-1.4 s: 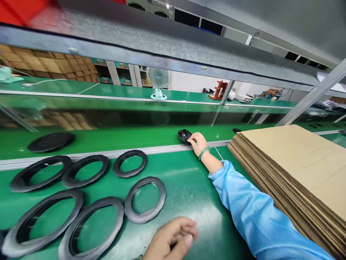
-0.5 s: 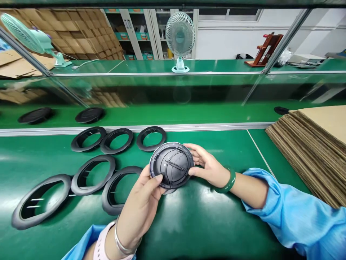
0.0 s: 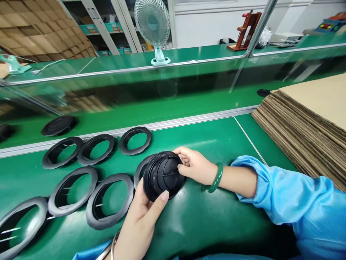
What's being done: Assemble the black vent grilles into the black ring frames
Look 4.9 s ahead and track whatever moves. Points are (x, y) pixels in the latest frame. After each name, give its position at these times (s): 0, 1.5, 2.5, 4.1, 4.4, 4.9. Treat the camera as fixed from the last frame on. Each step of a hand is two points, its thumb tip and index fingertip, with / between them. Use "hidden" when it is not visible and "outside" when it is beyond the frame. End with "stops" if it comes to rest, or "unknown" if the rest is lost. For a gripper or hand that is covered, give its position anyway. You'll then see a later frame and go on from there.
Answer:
thin black vent ring: (164, 176) (170, 186) (172, 182) (177, 212) (175, 199) (173, 182)
round black vent grille: (167, 175) (170, 186) (172, 182) (177, 213) (176, 201) (174, 183)
left hand: (162, 189)/(153, 167) (147, 179)/(150, 169) (151, 178)/(158, 173) (166, 188)/(174, 197) (170, 191)/(169, 205) (161, 189)/(168, 190)
right hand: (178, 169)/(171, 159) (173, 171)/(167, 159) (172, 164)/(174, 164) (180, 197)/(164, 205) unknown

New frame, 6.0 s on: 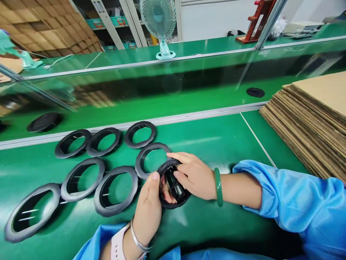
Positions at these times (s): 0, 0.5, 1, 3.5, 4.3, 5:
thin black vent ring: (174, 184) (173, 180) (173, 188) (178, 170) (175, 167) (187, 177)
round black vent grille: (255, 92) (255, 92) (255, 92) (255, 92) (255, 92) (235, 92)
left hand: (157, 175)/(165, 191) (155, 171)/(164, 190) (159, 172)/(166, 185) (161, 166)/(171, 166) (163, 168)/(171, 161) (184, 189)/(182, 181)
right hand: (175, 173)/(177, 180) (176, 173)/(180, 173) (174, 188)/(175, 192) (188, 128)/(186, 130) (185, 149)/(183, 148) (235, 90)/(239, 90)

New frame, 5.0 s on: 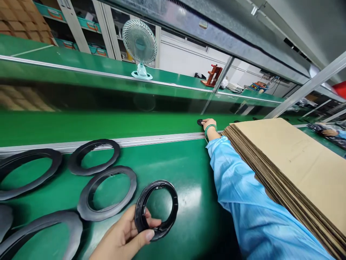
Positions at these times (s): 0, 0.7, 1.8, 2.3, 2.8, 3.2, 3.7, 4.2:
thin black vent ring: (157, 210) (148, 204) (150, 202) (151, 201) (151, 208) (149, 213) (149, 208) (149, 208)
round black vent grille: (201, 123) (149, 203) (150, 203) (152, 202) (151, 209) (150, 213) (150, 208) (149, 208)
left hand: (154, 227)/(150, 217) (154, 225)/(141, 203) (154, 226)/(138, 208) (154, 223)/(138, 206) (148, 218)/(138, 197) (146, 213)/(140, 198) (134, 208)/(136, 195) (129, 206)/(136, 194)
right hand: (201, 120)/(204, 121) (157, 202)/(154, 199) (158, 204)/(147, 195) (157, 194)/(154, 173) (153, 193)/(157, 190) (150, 218)/(147, 190) (157, 188)/(151, 188) (156, 187)/(148, 187)

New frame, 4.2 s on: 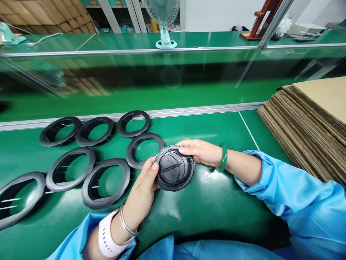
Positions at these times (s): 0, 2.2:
thin black vent ring: (174, 168) (183, 156)
wide black ring frame: (145, 150) (182, 155)
left hand: (157, 162)/(163, 156) (178, 191)/(190, 167)
right hand: (179, 151)/(172, 151) (179, 143)/(176, 147)

